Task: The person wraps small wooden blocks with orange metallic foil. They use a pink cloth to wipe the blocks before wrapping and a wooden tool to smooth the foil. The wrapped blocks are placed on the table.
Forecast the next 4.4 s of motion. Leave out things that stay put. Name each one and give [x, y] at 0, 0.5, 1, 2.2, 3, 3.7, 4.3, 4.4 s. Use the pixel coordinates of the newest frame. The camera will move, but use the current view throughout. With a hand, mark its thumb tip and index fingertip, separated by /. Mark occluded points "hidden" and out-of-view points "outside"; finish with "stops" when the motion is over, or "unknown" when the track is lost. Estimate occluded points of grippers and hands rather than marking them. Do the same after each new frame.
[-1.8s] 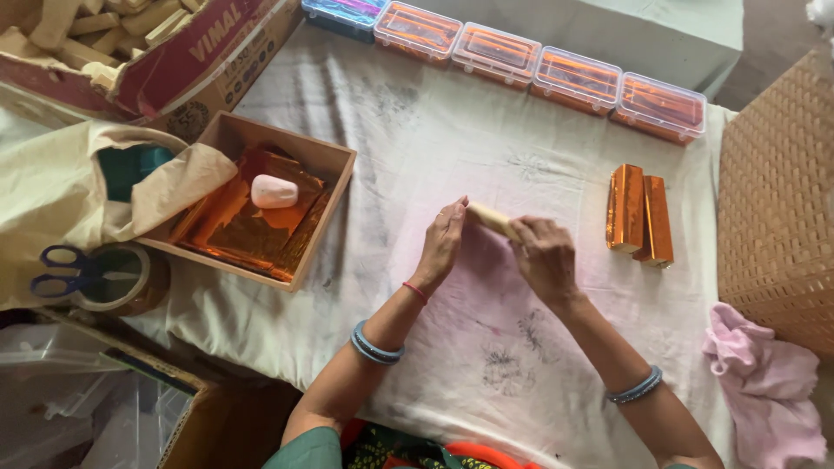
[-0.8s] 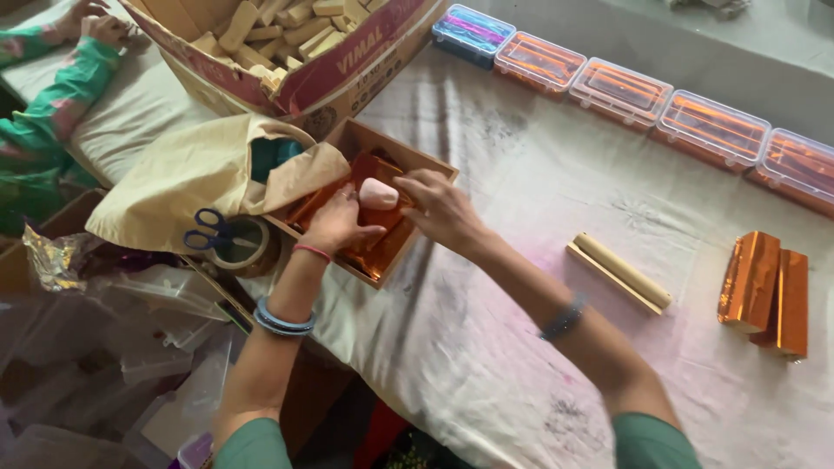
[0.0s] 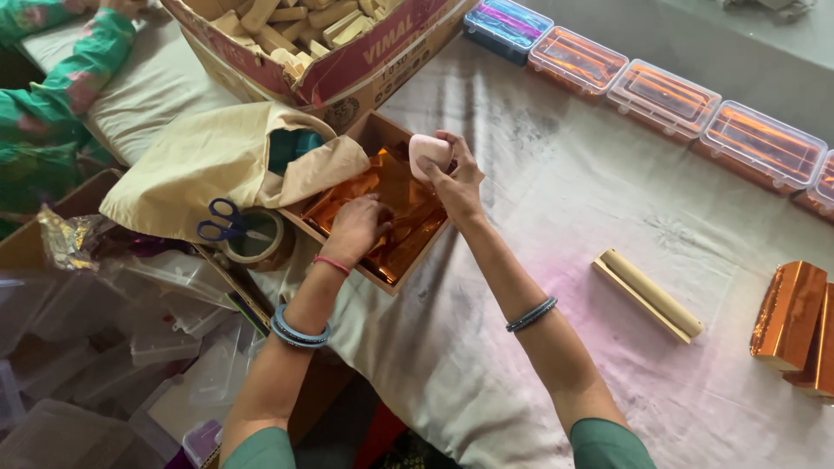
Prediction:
pale pink stone: [429, 155] [408, 174] hidden [415, 183] [415, 183] [415, 183] [403, 181] [404, 179]
orange and silver foil sheet: [380, 208] [375, 207] [411, 219] [602, 320] [600, 337] [603, 299] [465, 234] [467, 229]
orange and silver foil sheet: hidden hidden hidden hidden hidden [548, 326] [253, 145] [295, 163]
left hand: [388, 225]/[389, 214] [352, 182]/[354, 187] [384, 204]/[394, 188] [584, 287]/[582, 289] [593, 301]/[590, 300] [546, 270]/[538, 275] [316, 162]/[307, 174] [352, 179]/[348, 182]
right hand: [419, 158]/[434, 133] [408, 187]/[409, 156] [467, 201]/[457, 185] [650, 319]/[641, 316] [661, 321]/[708, 303] [637, 268]/[635, 267] [409, 192]/[412, 172] [404, 200]/[405, 165]

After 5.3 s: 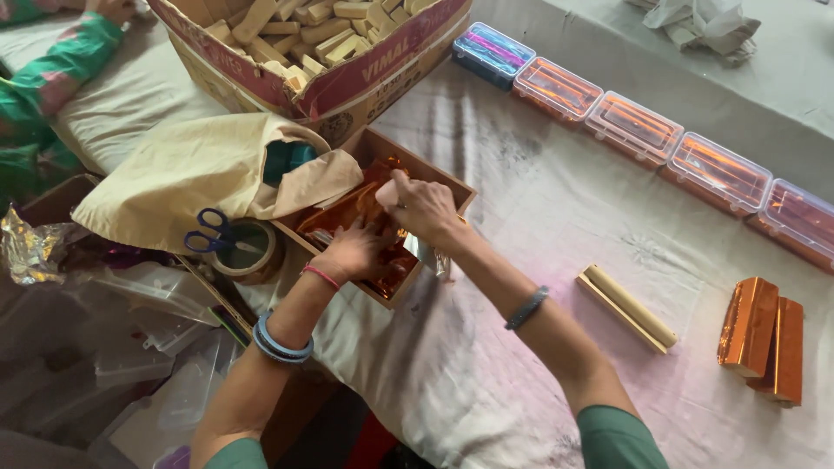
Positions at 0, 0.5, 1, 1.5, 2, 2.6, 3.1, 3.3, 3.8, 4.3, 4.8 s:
pale pink stone: [388, 194] [406, 196] stops
orange and silver foil sheet: [427, 253] [512, 297] [600, 353] [606, 345] [573, 348] [567, 340] [547, 339] [537, 341] [541, 352] [584, 365] [600, 346]
orange and silver foil sheet: [354, 228] [374, 223] stops
left hand: [399, 273]/[400, 229] [431, 240]/[427, 208] [597, 315]/[598, 319] [579, 294]/[581, 302] [560, 296]/[561, 303] [556, 302]/[557, 296] [569, 318]/[557, 303] [563, 309]/[557, 293] [583, 325]/[579, 303] [579, 308]/[572, 301] [568, 305]/[561, 304]
right hand: [389, 208]/[398, 173] [490, 233]/[494, 215] [611, 320]/[609, 303] [650, 358]/[638, 345] [623, 356]/[619, 345] [692, 348]/[696, 333] [593, 336]/[599, 333] [584, 354]/[610, 321] [588, 376]/[575, 359] [637, 351]/[635, 347] [648, 350]/[662, 326]

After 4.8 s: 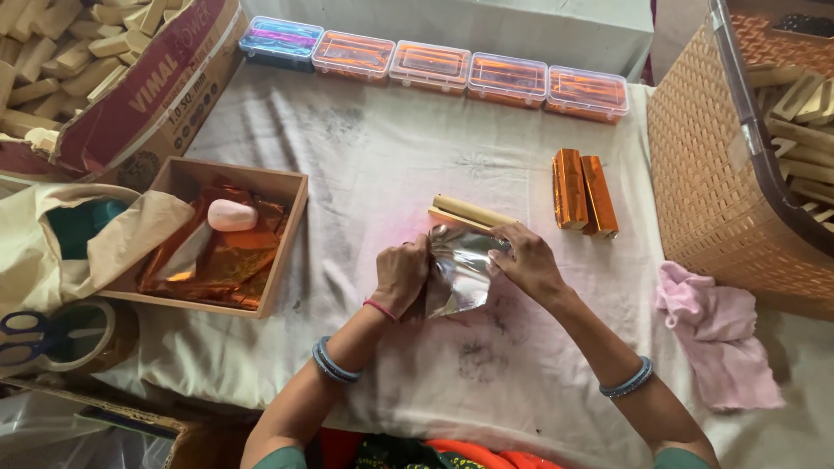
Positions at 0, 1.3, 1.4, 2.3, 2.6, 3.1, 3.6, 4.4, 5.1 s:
left hand: [424, 248]/[420, 250] [418, 237]/[410, 240] [416, 236]/[408, 238] [470, 262]/[468, 233] [473, 272]/[469, 235] [473, 273]/[469, 236] [473, 272]/[469, 235] [487, 283]/[477, 234] [487, 273]/[480, 230]
right hand: [491, 254]/[493, 230] [442, 278]/[445, 244] [440, 275]/[443, 240] [468, 300]/[473, 271] [494, 215]/[494, 203] [477, 221]/[477, 199] [475, 223]/[473, 197] [485, 223]/[485, 198] [486, 224]/[482, 195]

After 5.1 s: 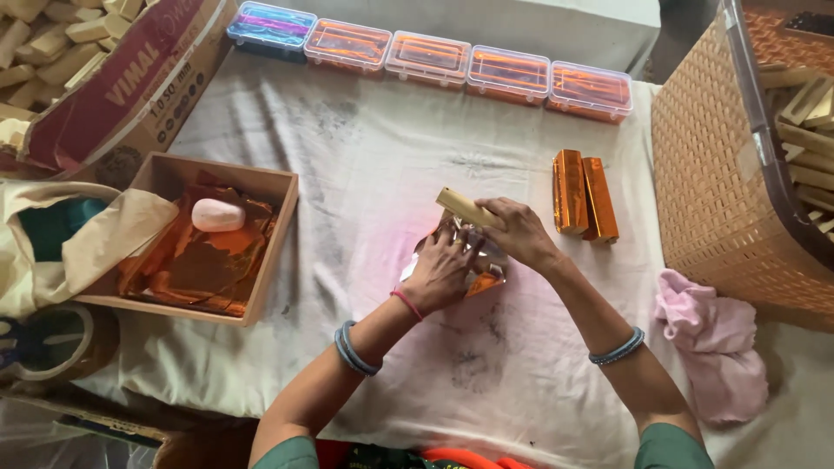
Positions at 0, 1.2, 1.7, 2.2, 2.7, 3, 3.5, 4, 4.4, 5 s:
stack of wooden blocks: [477, 212] [507, 249] [497, 240] [462, 226] [457, 227] [456, 227] [457, 227] [458, 229] stops
left hand: [481, 280]/[474, 235] [483, 293]/[477, 243] [483, 294]/[479, 243] [480, 296]/[471, 245] [480, 302]/[476, 256] [480, 300]/[475, 255] [480, 302]/[471, 253] [480, 303]/[474, 255] [480, 307]/[469, 254] [482, 305]/[471, 261]
right hand: [481, 230]/[477, 200] [513, 266]/[515, 243] [505, 257]/[504, 231] [473, 244]/[470, 216] [467, 237]/[463, 214] [463, 239]/[461, 215] [466, 240]/[459, 216] [470, 243]/[462, 216] [474, 250]/[469, 221] [474, 250]/[471, 224]

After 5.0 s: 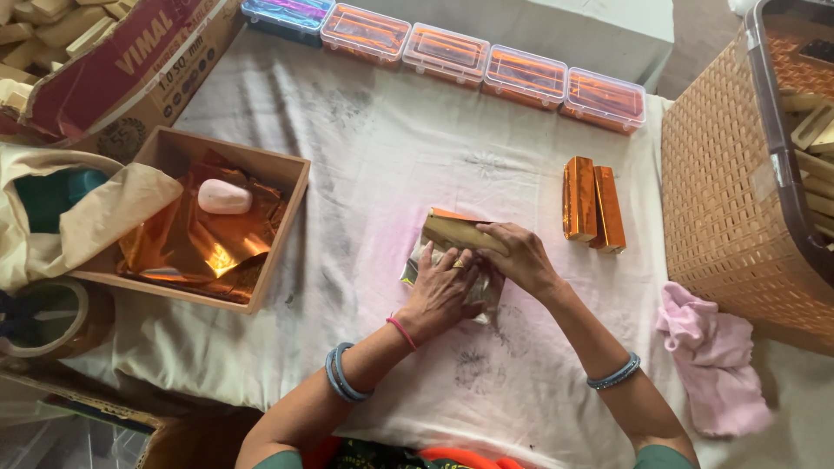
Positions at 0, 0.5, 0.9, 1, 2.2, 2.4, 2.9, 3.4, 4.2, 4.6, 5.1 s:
orange and silver foil sheet: [453, 262] [457, 262] [458, 264] [457, 262] [469, 247] [469, 252] [469, 251] [469, 257] [465, 259] [468, 260] [465, 251]
left hand: [485, 306]/[478, 261] [484, 305]/[477, 250] [485, 306]/[473, 254] [486, 305]/[474, 255] [454, 228]/[463, 217] [469, 244]/[456, 248] [460, 261]/[473, 234] [453, 263]/[472, 233] [453, 277]/[464, 247] [460, 283]/[457, 257] [459, 283]/[456, 246]
right hand: [482, 251]/[481, 224] [487, 252]/[484, 223] [498, 235]/[502, 207] [494, 238]/[498, 209] [492, 260]/[485, 244] [488, 259]/[484, 245] [490, 266]/[486, 244] [521, 228]/[521, 219] [485, 255]/[486, 233] [490, 250]/[492, 229] [489, 253]/[492, 230]

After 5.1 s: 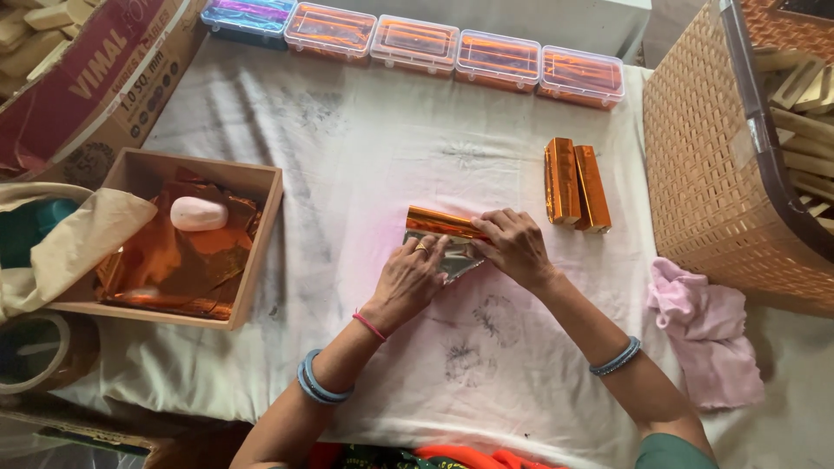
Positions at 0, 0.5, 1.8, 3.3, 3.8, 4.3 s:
left hand: [447, 276]/[440, 240] [447, 273]/[439, 231] [482, 305]/[469, 273] [459, 273]/[447, 242] [456, 269]/[440, 237] [462, 279]/[447, 247]

